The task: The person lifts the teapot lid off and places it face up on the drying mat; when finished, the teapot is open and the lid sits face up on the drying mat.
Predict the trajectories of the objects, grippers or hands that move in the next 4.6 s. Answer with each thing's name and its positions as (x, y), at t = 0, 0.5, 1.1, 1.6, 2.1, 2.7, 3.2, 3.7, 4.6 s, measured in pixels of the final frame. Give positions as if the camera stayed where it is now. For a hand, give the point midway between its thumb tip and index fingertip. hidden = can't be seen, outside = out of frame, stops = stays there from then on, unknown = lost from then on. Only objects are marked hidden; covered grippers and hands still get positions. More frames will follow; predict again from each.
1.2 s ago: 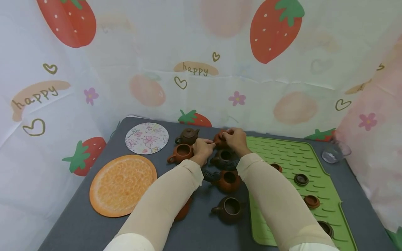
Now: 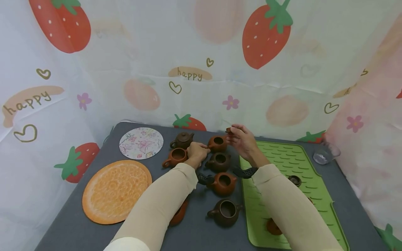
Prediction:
reddish-brown clay teapot lid: (229, 130) (245, 129) (263, 136) (278, 143) (286, 150) (290, 160) stops
left hand: (207, 147) (207, 147) (207, 147) (207, 147) (207, 147) (207, 147) (207, 147) (209, 138) (182, 125)
right hand: (228, 126) (237, 128) (254, 135) (267, 141) (274, 148) (278, 157) (279, 158) (282, 152) (278, 135)

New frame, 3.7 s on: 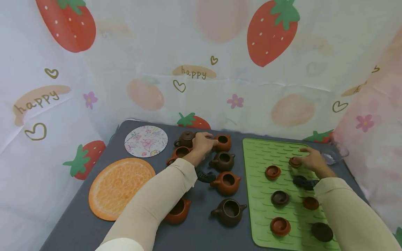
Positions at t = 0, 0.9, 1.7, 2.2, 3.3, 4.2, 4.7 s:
left hand: (213, 137) (186, 124) (176, 139) (176, 142) stops
right hand: (288, 151) (283, 135) (266, 129) (253, 125) (212, 120) (193, 129) (188, 133)

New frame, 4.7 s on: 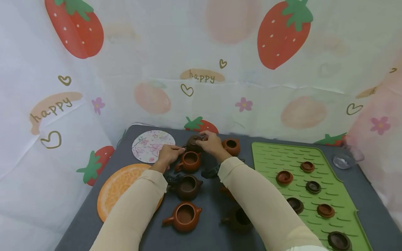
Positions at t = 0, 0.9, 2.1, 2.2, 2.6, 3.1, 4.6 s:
dark brown clay teapot lid: (195, 139) (195, 140) (196, 137) (196, 137) (196, 135) (200, 137) (249, 138)
right hand: (196, 137) (193, 136) (195, 130) (195, 131) (193, 133) (197, 135) (244, 136)

